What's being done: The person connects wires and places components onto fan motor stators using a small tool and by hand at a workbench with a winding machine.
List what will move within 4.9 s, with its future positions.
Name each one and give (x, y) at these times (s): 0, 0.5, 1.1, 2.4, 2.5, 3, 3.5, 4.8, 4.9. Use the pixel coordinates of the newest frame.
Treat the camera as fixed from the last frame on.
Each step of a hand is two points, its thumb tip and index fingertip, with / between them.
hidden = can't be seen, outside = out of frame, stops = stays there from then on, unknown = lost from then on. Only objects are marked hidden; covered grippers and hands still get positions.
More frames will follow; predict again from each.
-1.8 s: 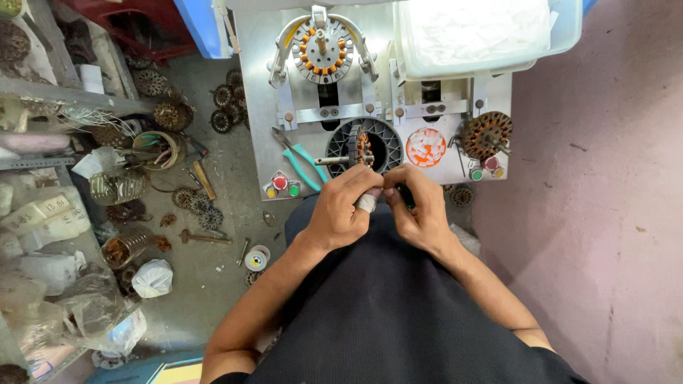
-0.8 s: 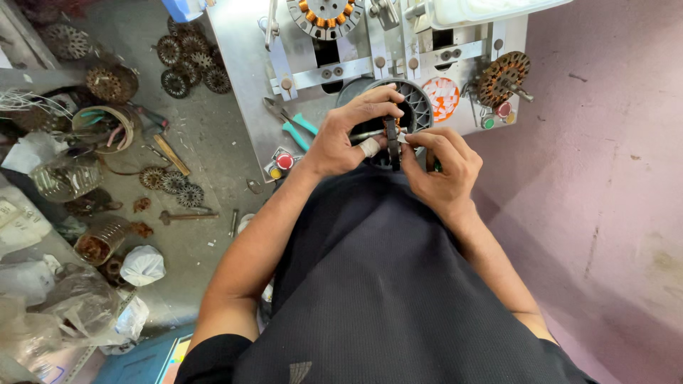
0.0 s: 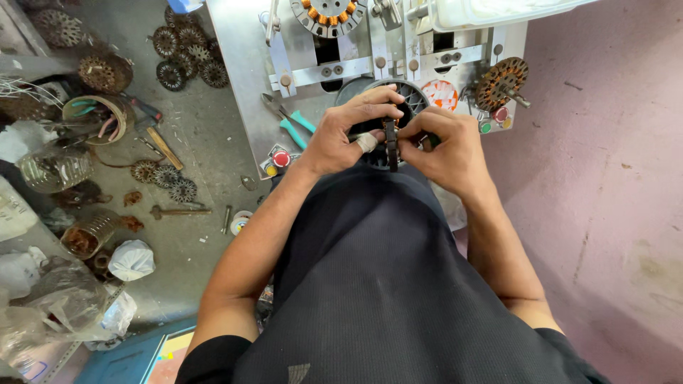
copper-wound stator with steel shaft: (392, 141) (396, 137) (399, 136) (391, 142) (392, 140) (394, 145) hidden (392, 119) (392, 119)
green-handled screwdriver: (426, 142) (432, 122) (435, 121) (430, 147) (429, 146) (447, 125) (534, 119) (469, 106) (472, 110)
left hand: (375, 136)/(397, 114) (382, 143)/(397, 109) (373, 148)/(398, 110) (386, 147)/(416, 116) (387, 145)/(418, 114) (392, 143)/(410, 122) (454, 213)/(485, 160) (478, 177)/(479, 161) (478, 178)/(481, 159)
right hand: (405, 144)/(405, 132) (404, 140)/(405, 129) (406, 141)/(415, 116) (423, 147)/(444, 154) (425, 148)/(444, 151) (432, 135)/(462, 124) (532, 97)/(535, 96) (456, 109)/(460, 101) (456, 108)/(461, 102)

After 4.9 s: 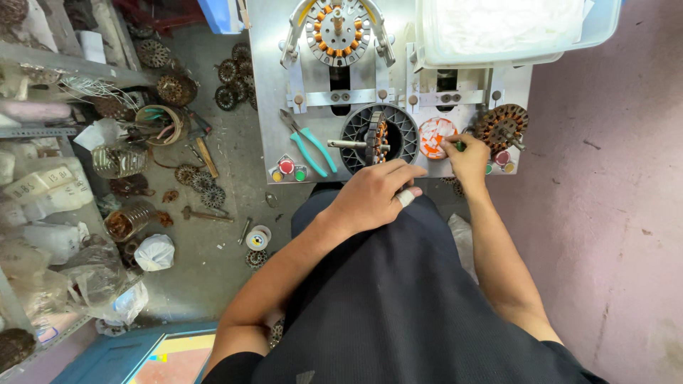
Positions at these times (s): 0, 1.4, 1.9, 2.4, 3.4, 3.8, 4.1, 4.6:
copper-wound stator with steel shaft: (377, 140) (377, 140) (371, 160) (371, 166) (372, 157) (371, 151) (366, 146) (355, 140)
shiny partly wound stator: (338, 31) (338, 31) (338, 31) (338, 31) (338, 31) (338, 31) (323, 46) (317, 37)
gray ribbed plastic spool: (379, 142) (379, 142) (377, 151) (378, 151) (371, 144) (368, 141) (364, 141) (355, 134)
green-handled screwdriver: (459, 145) (370, 183) (378, 174) (383, 161) (392, 136) (394, 147) (397, 149) (412, 155)
left hand: (418, 193)/(421, 175) (331, 171)/(345, 161) (334, 148)/(356, 111) (342, 146)/(359, 126) (339, 151)/(359, 120) (339, 145)/(355, 117) (326, 84)/(300, 39) (322, 71)/(300, 32)
right hand: (442, 141)/(449, 136) (357, 172)/(357, 166) (361, 154)/(363, 147) (360, 153)/(357, 147) (369, 151)/(372, 143) (370, 150)/(378, 145) (375, 141)/(386, 137) (393, 145)/(401, 145)

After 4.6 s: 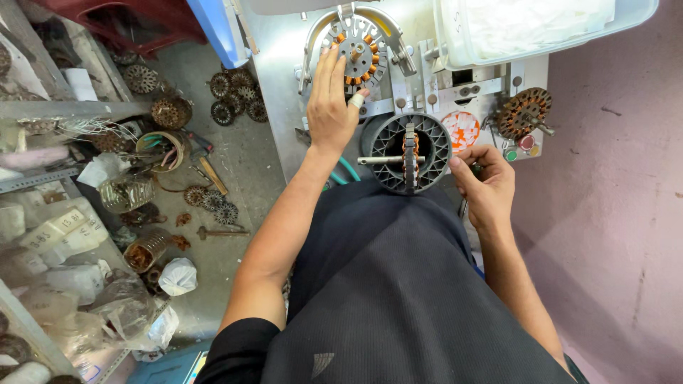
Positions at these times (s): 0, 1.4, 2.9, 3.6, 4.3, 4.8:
copper-wound stator with steel shaft: (411, 158) (411, 163) (409, 170) (398, 164) (397, 143) (397, 143)
gray ribbed plastic spool: (411, 153) (413, 152) (408, 155) (402, 152) (399, 145) (399, 145)
green-handled screwdriver: (476, 167) (460, 176) (450, 140) (477, 147) (502, 152) (494, 183)
left hand: (365, 92)/(343, 58) (418, 198)/(417, 124) (400, 162)/(419, 144) (410, 151)/(417, 136) (472, 169)/(469, 148) (441, 176)/(444, 171)
right hand: (454, 159)/(462, 158) (438, 175)/(479, 167) (440, 148)/(471, 133) (455, 133)/(454, 125) (470, 152)/(484, 140) (460, 176)/(464, 172)

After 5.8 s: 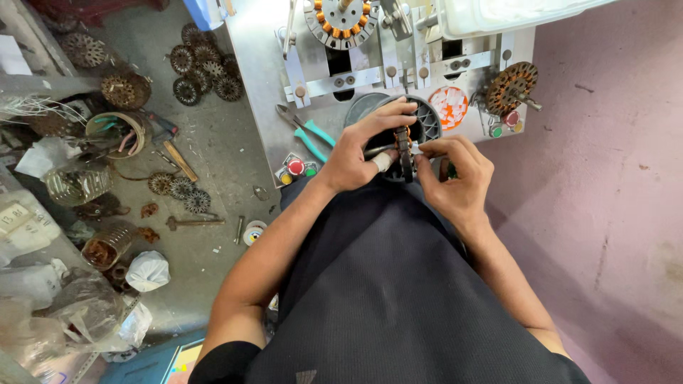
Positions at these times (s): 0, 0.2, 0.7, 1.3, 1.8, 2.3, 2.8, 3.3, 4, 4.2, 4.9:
green-handled screwdriver: (449, 170) (447, 168) (447, 157) (448, 145) (445, 125) (453, 127) (474, 171) (444, 183) (442, 162) (465, 167) (451, 157)
left hand: (390, 156)/(411, 120) (390, 156)/(407, 126) (387, 149)/(408, 126) (387, 152)/(407, 125) (391, 155)/(407, 121) (409, 177)/(409, 103) (420, 196)/(422, 120) (409, 173)/(437, 129) (406, 159)/(431, 139) (401, 153)/(431, 136) (409, 149)/(428, 96)
right hand: (423, 154)/(425, 146) (419, 153)/(424, 144) (412, 156)/(413, 143) (415, 158)/(414, 146) (415, 150)/(416, 139) (438, 139)/(445, 105) (451, 170)/(501, 162) (433, 176)/(465, 191) (431, 163)/(456, 166) (444, 160)/(479, 164) (435, 149)/(461, 156)

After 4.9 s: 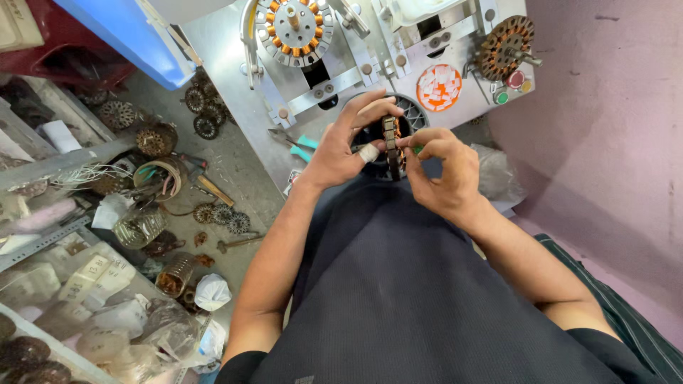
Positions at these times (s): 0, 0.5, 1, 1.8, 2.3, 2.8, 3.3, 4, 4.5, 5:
copper-wound stator with steel shaft: (393, 144) (391, 141) (393, 134) (393, 128) (393, 128) (393, 128) (392, 154) (393, 151) (395, 151) (395, 156)
green-handled screwdriver: (417, 148) hidden hidden (471, 96) (465, 189) (431, 182) (432, 177) (419, 178) (420, 177) (425, 163)
small white insulation piece: hidden hidden hidden (406, 136) (418, 171) (408, 162) (400, 155) (403, 153) (401, 148) hidden
left hand: (382, 147)/(382, 90) (376, 145)/(385, 93) (378, 137)/(388, 95) (401, 144)/(406, 123) (410, 178)/(410, 167) (390, 184)/(398, 174) (379, 160)/(400, 127) (386, 160)/(398, 133) (381, 156)/(398, 133) (382, 153)/(397, 135)
right hand: (403, 143)/(424, 147) (450, 90)/(447, 84) (432, 95)/(436, 89) (445, 92)/(446, 83) (426, 168)/(433, 162) (411, 171)/(413, 167) (407, 160)/(409, 152) stops

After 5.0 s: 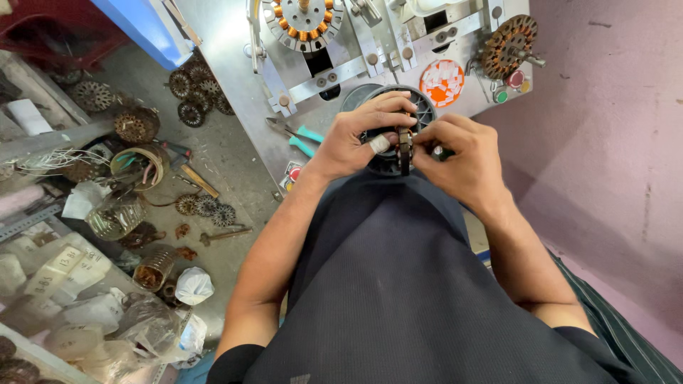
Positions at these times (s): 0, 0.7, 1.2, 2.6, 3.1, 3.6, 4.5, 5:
green-handled screwdriver: (438, 153) (429, 161) (454, 140) (446, 135) (448, 134) (444, 127) (452, 137) (463, 148)
left hand: (393, 141)/(411, 122) (392, 141)/(413, 122) (393, 147)/(413, 121) (340, 66)/(330, 51) (338, 58)/(330, 42) (385, 154)/(402, 112) (398, 168)/(411, 119) (409, 183)/(417, 113)
right hand: (416, 147)/(418, 139) (417, 155)/(415, 145) (423, 150)/(421, 138) (419, 152)/(422, 140) (423, 151)/(426, 137) (413, 147)/(416, 134) (422, 148)/(434, 132) (446, 151)/(485, 136)

